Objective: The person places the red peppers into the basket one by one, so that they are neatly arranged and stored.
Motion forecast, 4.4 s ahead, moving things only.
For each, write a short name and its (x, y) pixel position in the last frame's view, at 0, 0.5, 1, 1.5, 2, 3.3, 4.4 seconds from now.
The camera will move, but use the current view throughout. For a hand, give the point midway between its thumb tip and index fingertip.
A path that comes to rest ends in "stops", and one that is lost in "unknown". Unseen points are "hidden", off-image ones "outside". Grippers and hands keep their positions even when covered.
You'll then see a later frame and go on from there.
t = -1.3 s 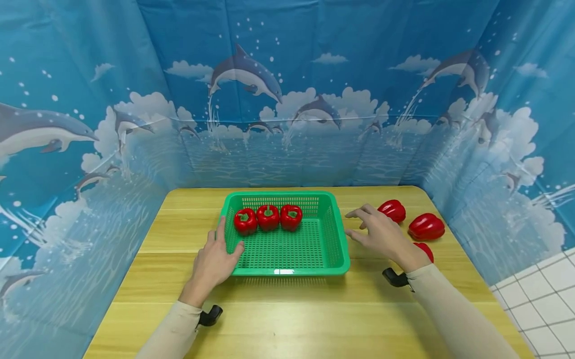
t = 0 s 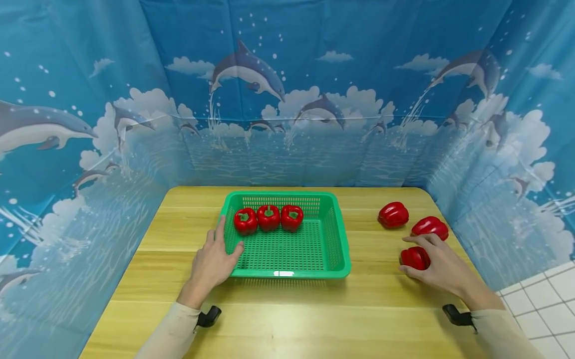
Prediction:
red bell pepper: (416, 259) (418, 261) (417, 260) (413, 258) (405, 254) (378, 240) (359, 224)
right hand: (410, 255) (421, 256) (422, 255) (415, 252) (408, 250) (382, 238) (363, 224)

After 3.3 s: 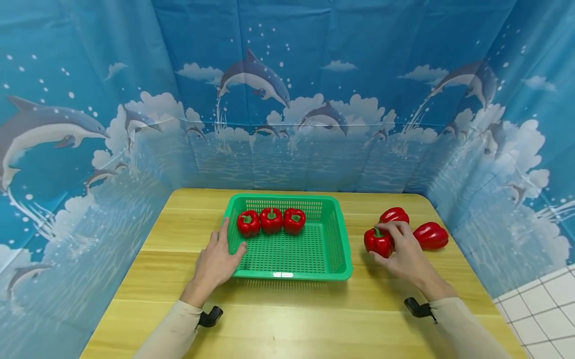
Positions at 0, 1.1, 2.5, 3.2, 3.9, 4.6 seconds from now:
red bell pepper: (379, 242) (361, 226) (323, 223) (306, 223) (290, 222) (277, 224)
right hand: (383, 241) (364, 227) (326, 225) (309, 225) (292, 222) (279, 225)

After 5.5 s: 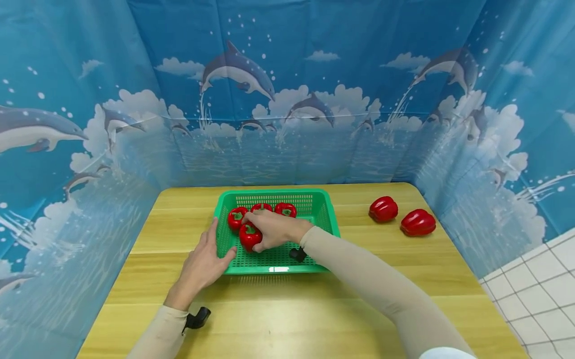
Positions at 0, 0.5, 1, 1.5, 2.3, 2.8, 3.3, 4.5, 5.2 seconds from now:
red bell pepper: (251, 236) (240, 244) stops
right hand: (256, 236) (249, 246) (254, 244) (279, 224) (336, 196) (372, 194) (387, 200) (389, 205) (382, 203)

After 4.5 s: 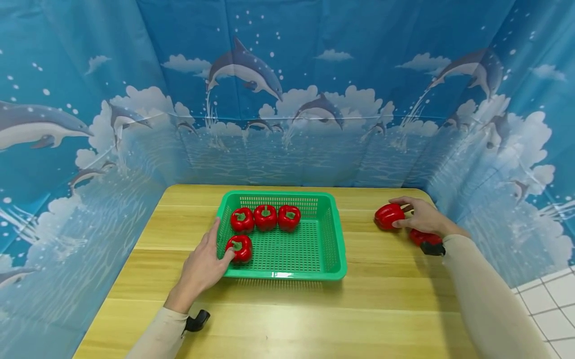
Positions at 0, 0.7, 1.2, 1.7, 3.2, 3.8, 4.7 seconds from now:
red bell pepper: (390, 216) (383, 214) (377, 213) (368, 215) (331, 219) (313, 227) (291, 233)
right hand: (398, 212) (391, 210) (387, 208) (378, 209) (342, 212) (323, 219) (298, 228)

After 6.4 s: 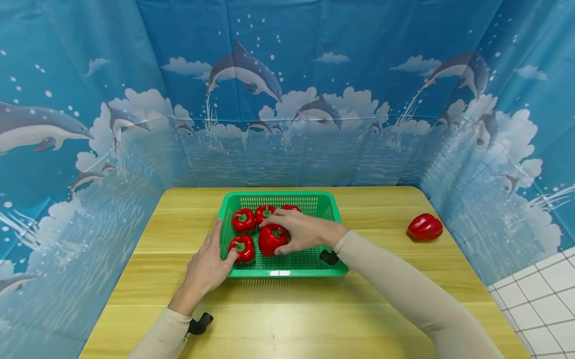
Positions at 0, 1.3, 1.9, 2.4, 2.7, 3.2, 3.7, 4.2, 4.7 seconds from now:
right hand: (277, 240) (274, 245) (276, 246) (288, 241) (303, 234) (337, 221) (376, 212) (416, 213) (434, 217)

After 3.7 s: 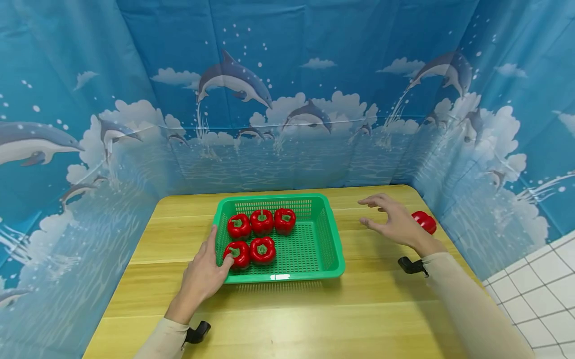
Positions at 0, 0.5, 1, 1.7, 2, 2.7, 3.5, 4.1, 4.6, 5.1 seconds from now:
red bell pepper: (422, 223) (422, 223) (422, 223) (415, 225) (415, 226) (409, 226) (386, 221) (371, 215) (362, 213) (355, 212)
right hand: (369, 212) (408, 211) (427, 214) (424, 217) (424, 217) (417, 218) (391, 215) (376, 211) (368, 209) (362, 209)

